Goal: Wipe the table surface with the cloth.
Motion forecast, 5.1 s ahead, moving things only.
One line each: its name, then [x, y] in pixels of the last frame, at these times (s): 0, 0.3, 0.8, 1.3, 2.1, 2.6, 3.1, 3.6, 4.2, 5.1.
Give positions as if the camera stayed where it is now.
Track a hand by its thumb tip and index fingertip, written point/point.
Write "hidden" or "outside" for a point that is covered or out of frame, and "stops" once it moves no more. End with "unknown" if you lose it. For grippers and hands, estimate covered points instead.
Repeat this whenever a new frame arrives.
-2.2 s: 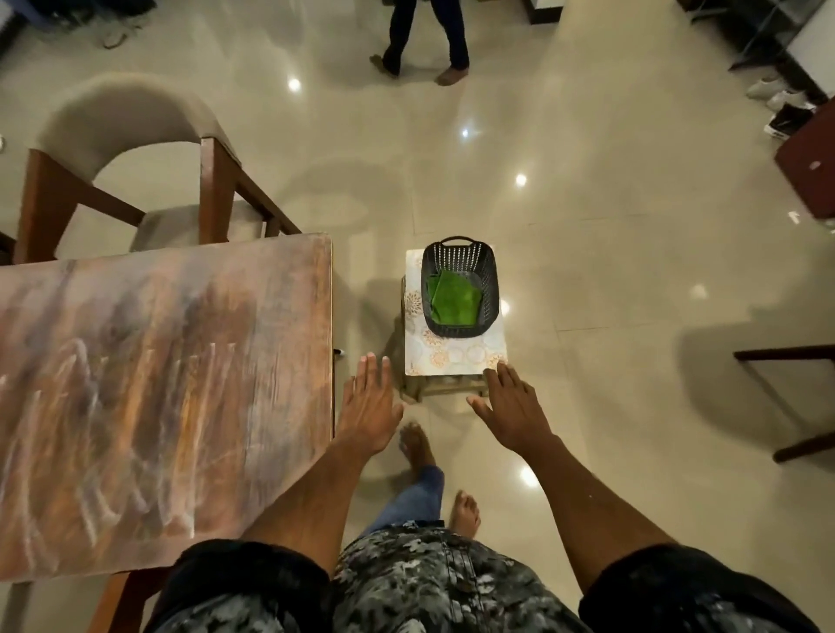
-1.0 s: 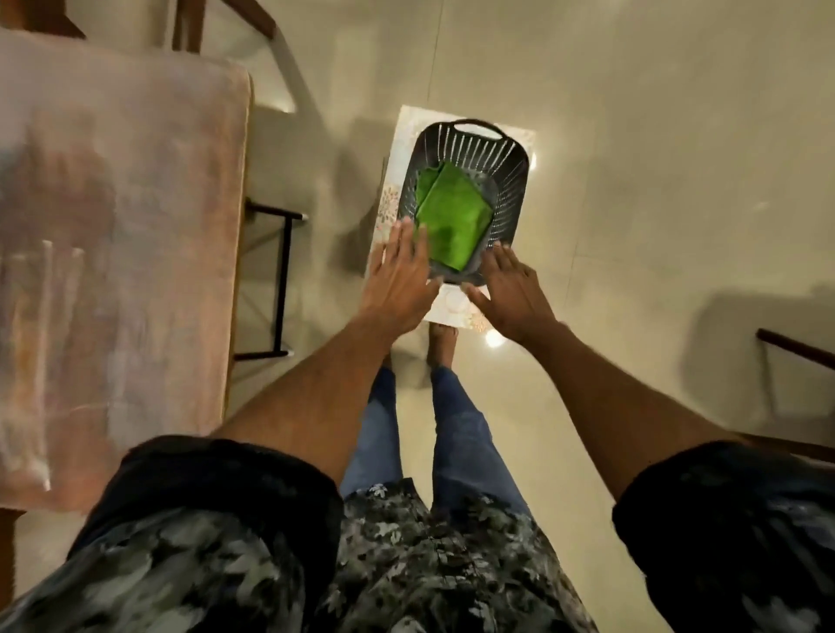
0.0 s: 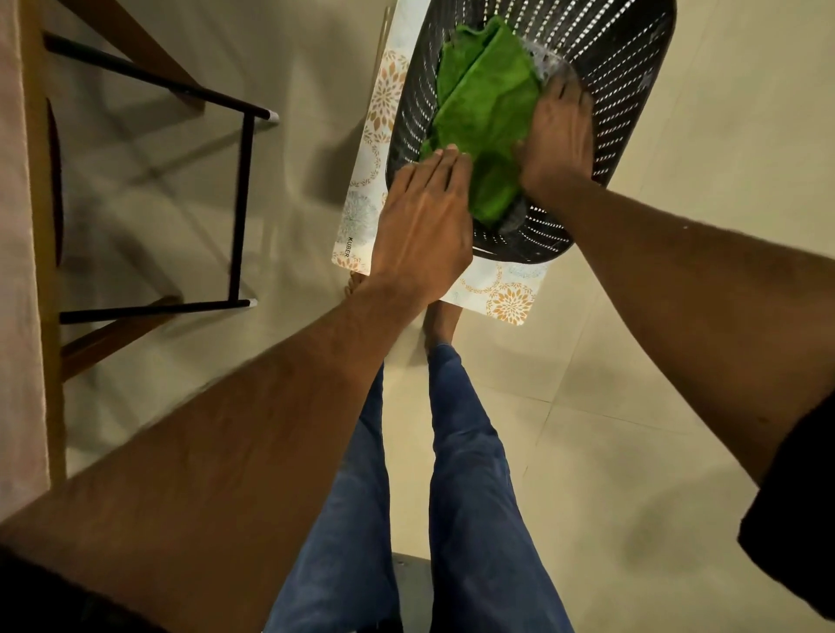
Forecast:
green cloth: [484, 115] [483, 115] [573, 86] hidden outside outside outside outside outside outside
left hand: [452, 204]/[455, 155] [455, 201]/[459, 153] [477, 249]/[408, 25] unknown
right hand: [531, 144]/[578, 63] [511, 137]/[534, 112] unknown

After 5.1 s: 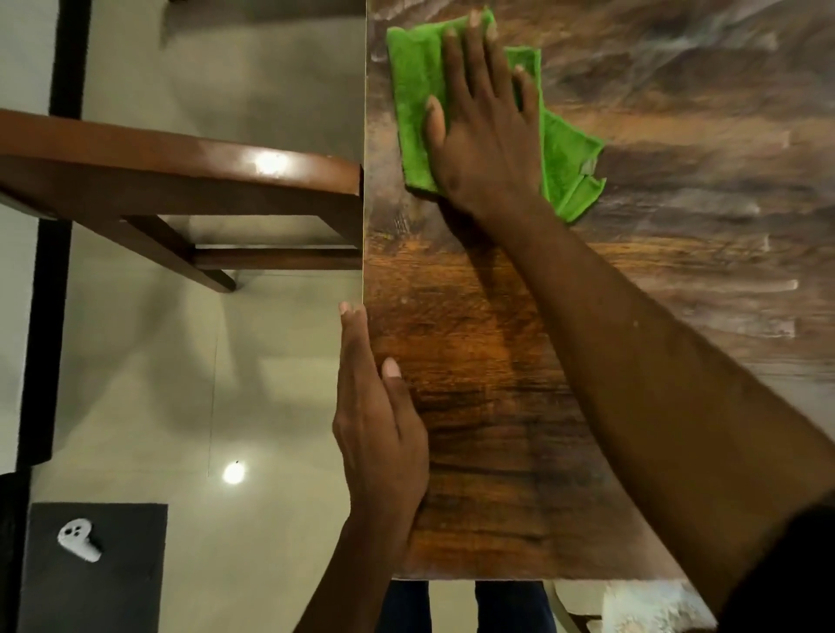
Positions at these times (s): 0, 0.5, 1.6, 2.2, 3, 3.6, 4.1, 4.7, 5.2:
green cloth: [480, 117] [525, 461] [735, 402] [824, 332] outside [581, 488] [565, 493] [811, 483] [538, 485]
left hand: [384, 360]/[348, 305] [407, 337]/[362, 287] [430, 350]/[404, 292] [430, 355]/[410, 292] [441, 356]/[421, 290] [401, 354]/[385, 302] [436, 351]/[425, 291] [434, 396]/[401, 327] [441, 395]/[411, 326]
right hand: [434, 100]/[461, 36] [482, 466]/[484, 393] [706, 363]/[777, 330] [802, 296]/outside [820, 258]/outside [527, 492]/[558, 414] [506, 491]/[557, 424] [773, 463]/[824, 406] [475, 483]/[508, 400]

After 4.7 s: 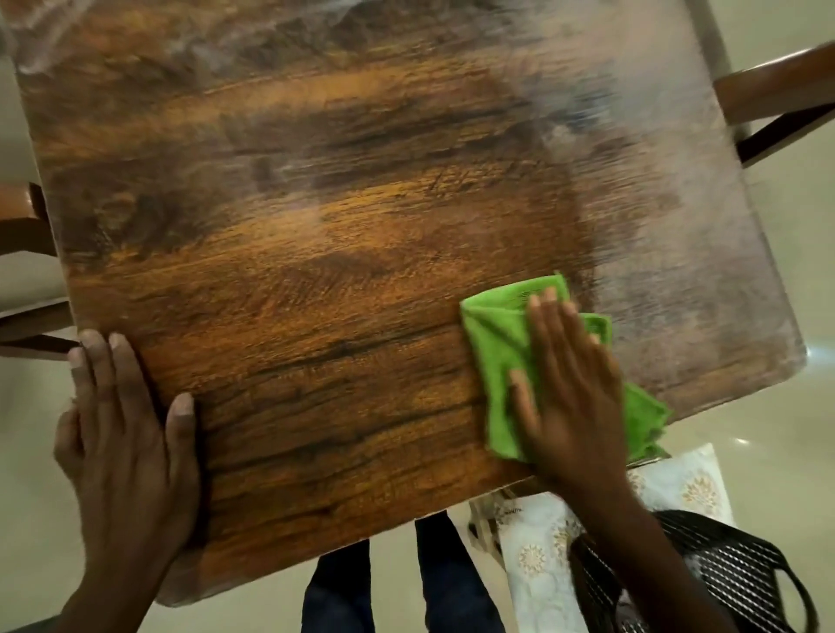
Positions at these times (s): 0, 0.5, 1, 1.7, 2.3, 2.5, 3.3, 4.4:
green cloth: [551, 376] [317, 460] [622, 355] [707, 328] [719, 258] [697, 330] [752, 297] [752, 304]
left hand: [175, 406]/[113, 345] [179, 403]/[119, 342] [176, 404]/[114, 344] [389, 374]/[342, 321] [387, 377]/[348, 318] [388, 378]/[349, 319] [389, 377]/[348, 318] [396, 376]/[351, 317]
right hand: [520, 368]/[549, 304] [245, 479]/[254, 386] [590, 348]/[623, 294] [671, 321]/[697, 271] [670, 243]/[693, 190] [642, 315]/[684, 265] [706, 275]/[756, 237] [658, 365]/[734, 306]

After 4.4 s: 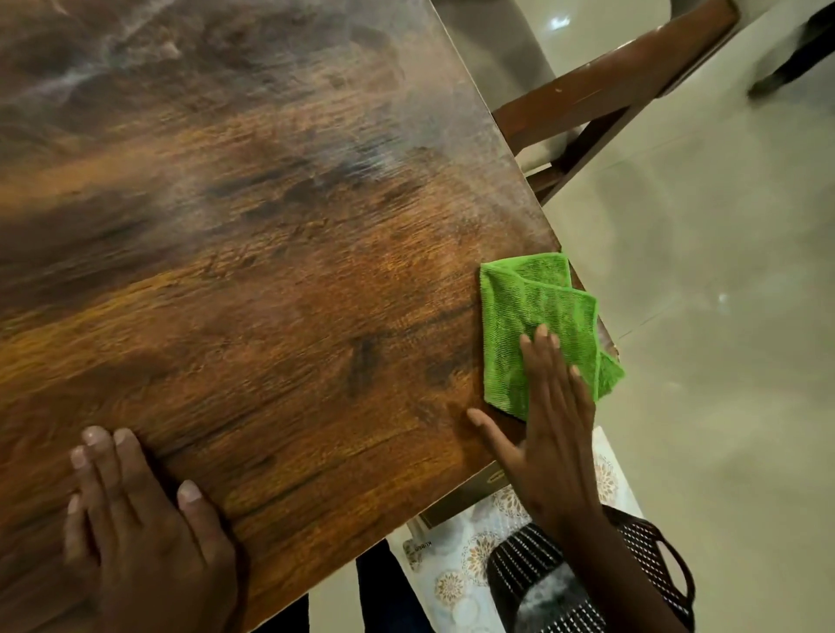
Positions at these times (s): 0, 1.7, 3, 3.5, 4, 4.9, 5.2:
green cloth: [541, 333] [543, 316] [517, 361] stops
left hand: [191, 490]/[123, 439] [199, 482]/[139, 430] unknown
right hand: [479, 404]/[534, 333] [531, 314]/[538, 259] unknown

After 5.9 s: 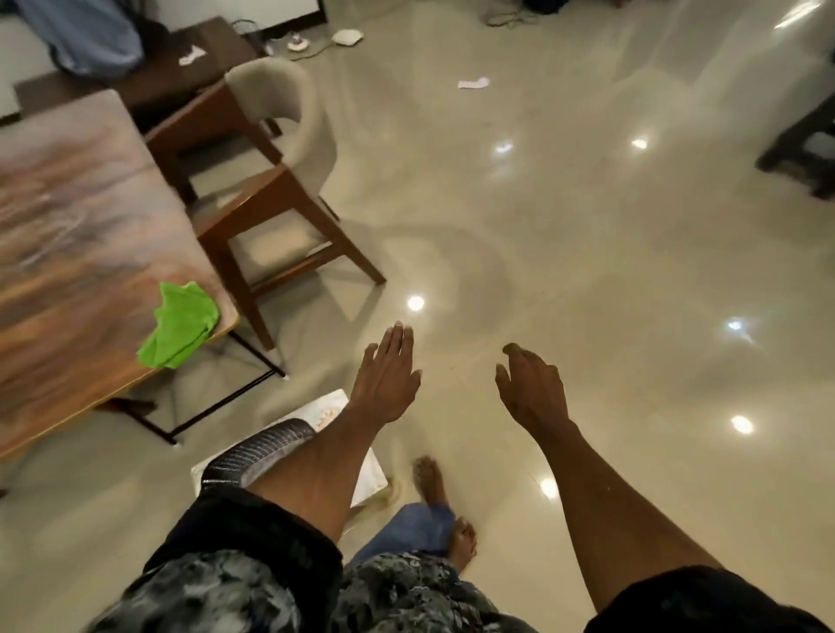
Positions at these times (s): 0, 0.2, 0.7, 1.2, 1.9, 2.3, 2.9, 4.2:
green cloth: [180, 324] [180, 324] [180, 324] [180, 324] [180, 324] [114, 362] outside [183, 286]
left hand: [417, 364]/[404, 323] [387, 339]/[367, 305] [310, 306]/[278, 289] [246, 291]/[209, 292] [186, 330]/[164, 354] [165, 341]/[150, 371] [147, 340]/[127, 368] [123, 304]/[99, 322]
right hand: [504, 366]/[509, 359] [459, 336]/[462, 325] [376, 278]/[375, 266] [293, 232]/[295, 233] [179, 307]/[162, 316] [115, 377]/[77, 386] [11, 427]/outside [178, 290]/[148, 289]

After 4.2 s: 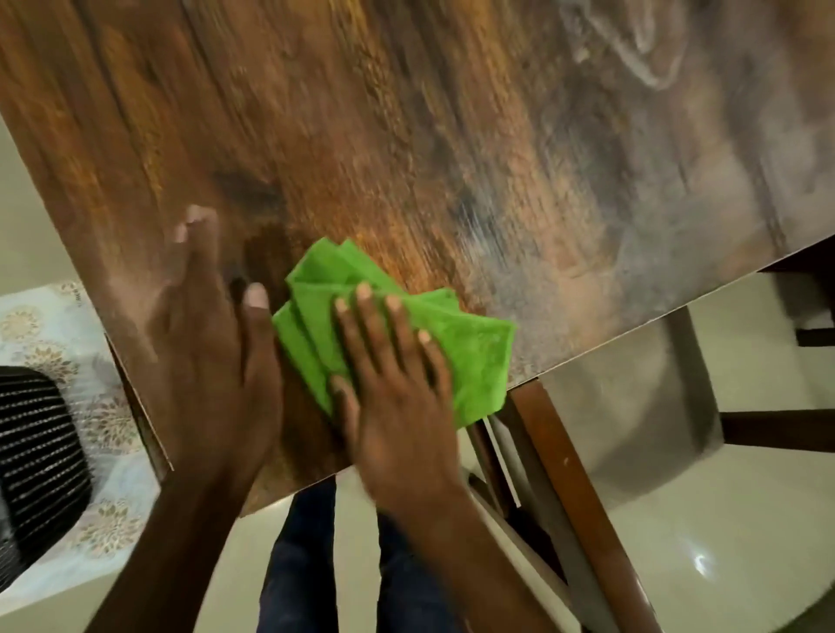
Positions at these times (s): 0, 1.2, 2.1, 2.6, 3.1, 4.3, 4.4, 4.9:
green cloth: [389, 342] [443, 361] hidden hidden [285, 446] [579, 132] [620, 217] [588, 43]
left hand: [241, 289]/[189, 220] [355, 263]/[335, 204] unknown
right hand: [339, 375]/[348, 304] [374, 391]/[399, 313] unknown

